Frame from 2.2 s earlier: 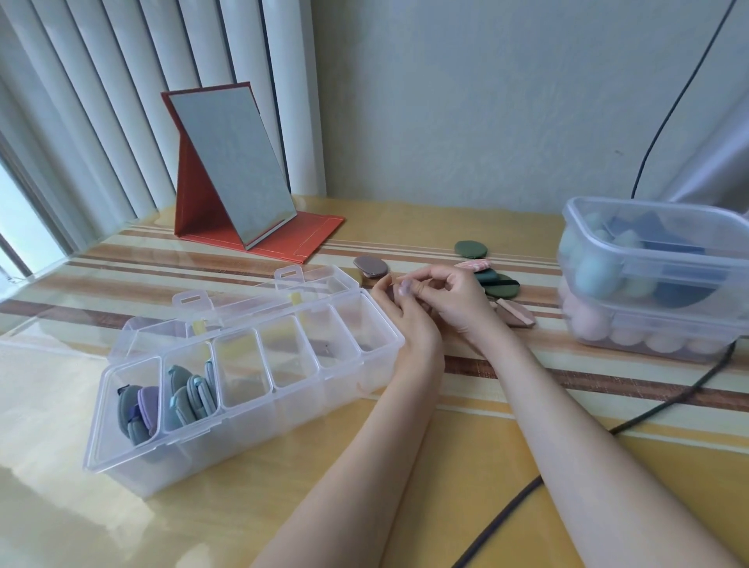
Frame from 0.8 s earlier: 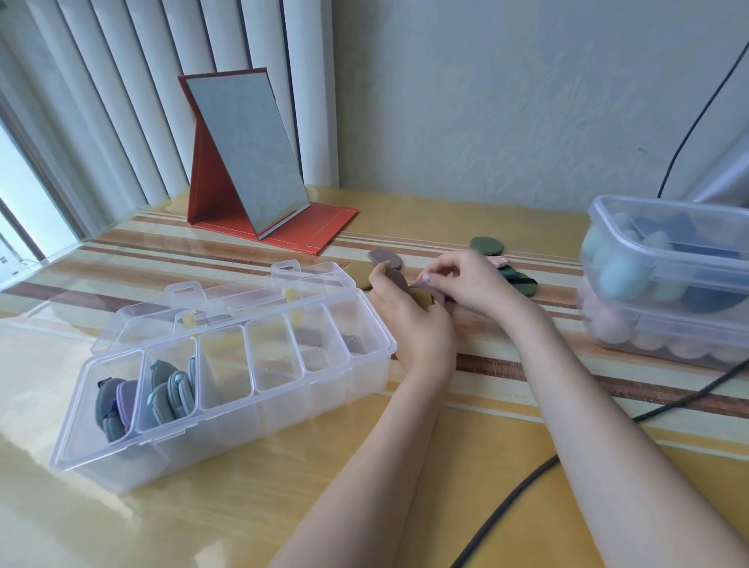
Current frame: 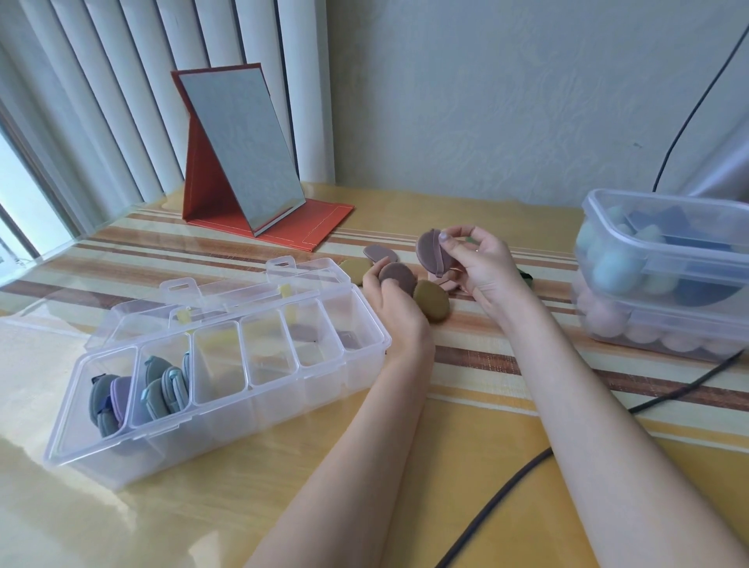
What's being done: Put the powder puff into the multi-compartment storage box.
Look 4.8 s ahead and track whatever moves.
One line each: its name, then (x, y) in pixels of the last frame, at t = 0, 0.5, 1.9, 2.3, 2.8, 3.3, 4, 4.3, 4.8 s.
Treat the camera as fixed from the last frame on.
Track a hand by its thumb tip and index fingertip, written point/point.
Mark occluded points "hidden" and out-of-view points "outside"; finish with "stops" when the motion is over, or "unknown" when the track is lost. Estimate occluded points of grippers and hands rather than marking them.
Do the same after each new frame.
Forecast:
clear multi-compartment storage box: (227, 374) (227, 374) (220, 386) (327, 377) (343, 394) stops
brown round powder puff: (398, 278) (384, 272) (303, 227) (258, 292) (313, 301) (250, 269) (301, 281) (304, 289) (306, 301)
brown powder puff with ribbon: (433, 252) (389, 270) hidden hidden hidden hidden hidden hidden (329, 275)
mauve-brown powder puff: (380, 253) (380, 253) hidden hidden (316, 270) (323, 350) hidden hidden hidden
left hand: (390, 285)/(390, 259) (390, 284)/(379, 261) (291, 242)/(306, 223) (243, 300)/(269, 294) (318, 285)/(337, 284) (248, 271)/(224, 231) (294, 287)/(290, 223) (303, 297)/(284, 215) (288, 287)/(305, 263)
right hand: (438, 234)/(446, 238) (389, 253)/(381, 224) (315, 276)/(330, 308) (380, 305)/(417, 353) (327, 262)/(326, 254) (319, 331)/(307, 343) (321, 336)/(309, 347) (305, 313)/(327, 288) (345, 263)/(344, 263)

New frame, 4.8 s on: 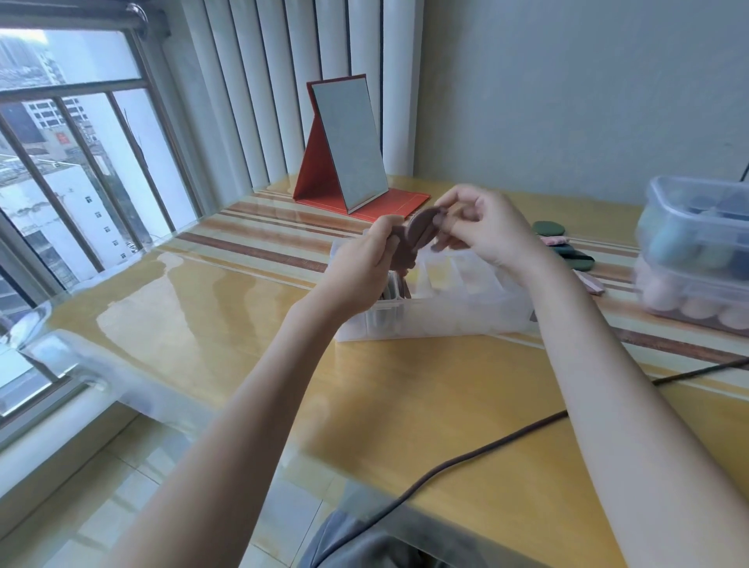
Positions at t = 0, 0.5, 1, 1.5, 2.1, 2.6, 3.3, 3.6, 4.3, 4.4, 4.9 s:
brown round powder puff: (401, 247) (386, 242) (387, 237) (393, 248) (410, 258) (407, 270) (407, 279) (409, 281) (407, 287) (406, 287) hidden
brown powder puff with ribbon: (421, 227) (406, 276) (409, 282) hidden hidden hidden hidden hidden hidden hidden hidden
left hand: (391, 234)/(402, 220) (375, 226)/(383, 218) (381, 227)/(380, 219) (391, 245)/(389, 230) (406, 255)/(406, 240) (410, 276)/(412, 236) (409, 280)/(406, 265) (406, 260)/(403, 267) (395, 263)/(407, 265) (386, 260)/(414, 259) (394, 265)/(414, 265)
right hand: (435, 219)/(435, 217) (419, 253)/(398, 262) (413, 262)/(397, 262) (416, 271)/(419, 249) (406, 278)/(416, 261) (412, 273)/(409, 245) (415, 282)/(422, 276) (413, 287)/(421, 277) (424, 263)/(411, 270) (432, 258)/(406, 269) (427, 277)/(416, 267)

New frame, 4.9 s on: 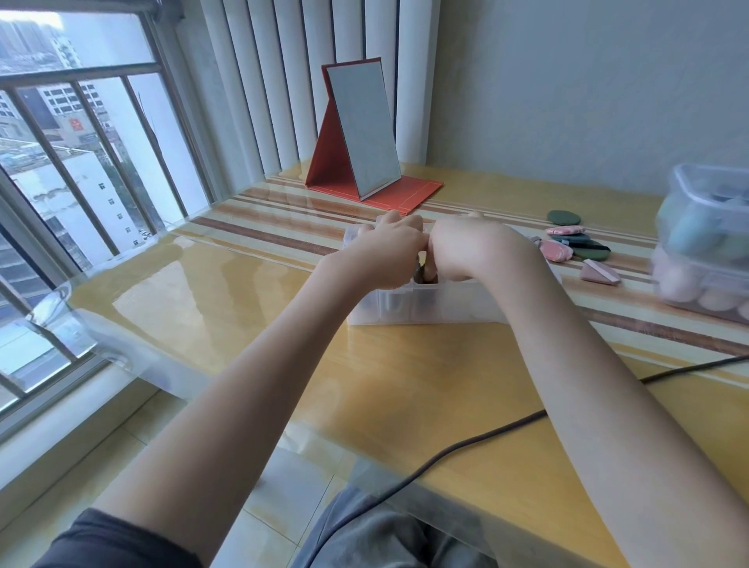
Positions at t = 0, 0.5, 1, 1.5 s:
left hand: (407, 251)/(427, 251) (443, 270)/(431, 257) (432, 268)/(428, 271) (425, 260)/(422, 249)
right hand: (440, 263)/(429, 254) (452, 258)/(437, 272) (461, 249)/(441, 267) (443, 259)/(435, 264)

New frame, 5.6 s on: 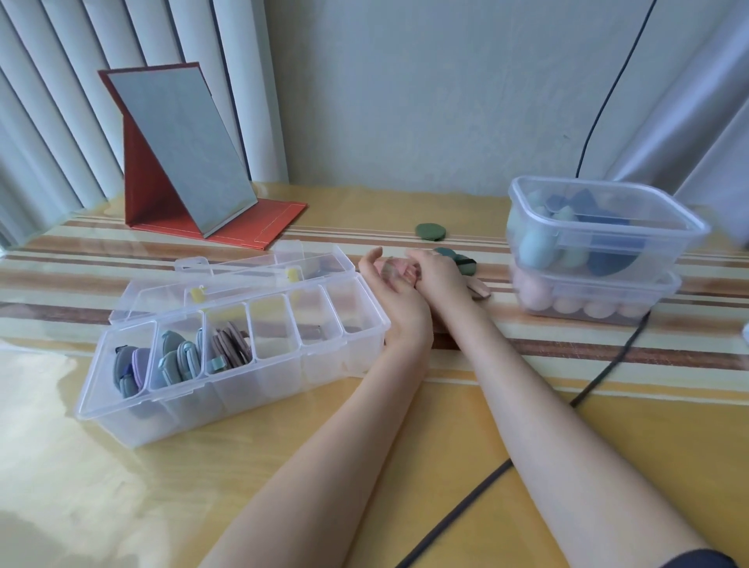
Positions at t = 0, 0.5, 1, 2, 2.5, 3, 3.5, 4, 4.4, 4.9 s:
pink triangular powder puff: (477, 288) hidden hidden hidden (292, 311) (273, 342) (274, 350) (288, 368) stops
pink patterned powder puff: hidden hidden (408, 273) (233, 309) (230, 260) (251, 269) (273, 283) (275, 283) (255, 270) (262, 285)
dusty pink powder puff: hidden (416, 243) hidden hidden hidden hidden hidden hidden (279, 352) (286, 354)

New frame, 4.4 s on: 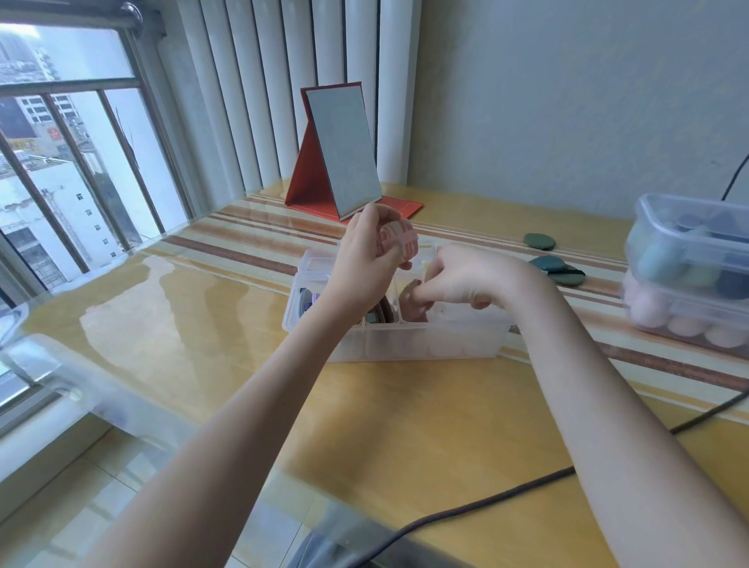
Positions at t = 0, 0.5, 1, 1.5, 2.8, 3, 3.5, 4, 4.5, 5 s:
pink patterned powder puff: (399, 240) (404, 252) (384, 233) hidden (413, 257) (426, 269) (418, 276) (431, 279) (428, 300) (418, 303)
pink round patterned powder puff: hidden (410, 253) (425, 268) (409, 302) (399, 298) stops
left hand: (396, 245)/(399, 219) (390, 225)/(406, 232) (380, 224)/(390, 219) (394, 246)/(404, 245) (415, 270)/(411, 233) (428, 288)/(413, 226) (399, 269)/(418, 247) (424, 314)/(421, 297) (427, 308)/(414, 294) (403, 283)/(408, 269)
right hand: (409, 308)/(430, 314) (409, 238)/(417, 231) (431, 256)/(433, 244) (418, 283)/(410, 284) (407, 258)/(410, 278) (419, 263)/(427, 281) (420, 259)/(427, 279) (421, 256)/(434, 264) (404, 290)/(418, 294) (416, 287)/(421, 294)

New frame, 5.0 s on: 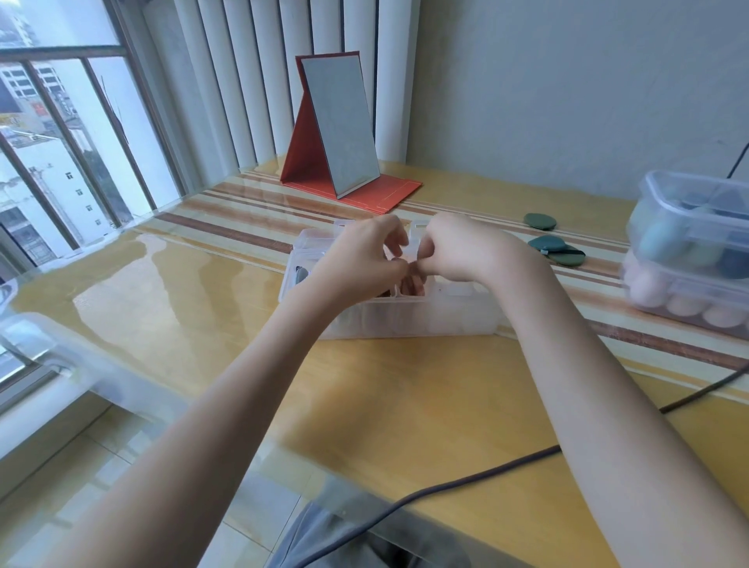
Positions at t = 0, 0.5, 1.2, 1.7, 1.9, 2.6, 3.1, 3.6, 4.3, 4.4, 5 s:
dark teal powder puff with ribbon: (547, 245) (547, 245) (552, 235) (555, 231) (543, 236) (523, 239) (511, 227) (506, 227) (530, 189) (488, 180) (369, 193)
green round powder puff: (568, 256) (568, 256) hidden hidden hidden (555, 229) (512, 240) (513, 240) (533, 189) (491, 188) (377, 211)
green teardrop powder puff: (540, 221) (540, 221) (540, 221) (540, 221) (540, 221) (540, 221) (540, 221) (529, 219) (538, 188) (524, 193) (443, 226)
left hand: (402, 261)/(407, 247) (402, 268)/(405, 253) (459, 222)/(479, 220) (550, 254)/(536, 226) (525, 235)/(493, 234) (513, 248)/(536, 245) (505, 249)/(512, 233) (500, 248)/(506, 226) (525, 203)/(542, 188) (478, 208)/(505, 197) (377, 227)/(375, 181)
right hand: (415, 265)/(420, 272) (415, 256)/(408, 255) (519, 214)/(504, 209) (561, 229)/(551, 222) (546, 230)/(553, 228) (580, 225)/(574, 212) (539, 224)/(527, 209) (539, 219)/(529, 206) (536, 201)/(537, 182) (497, 188)/(501, 173) (453, 204)/(449, 205)

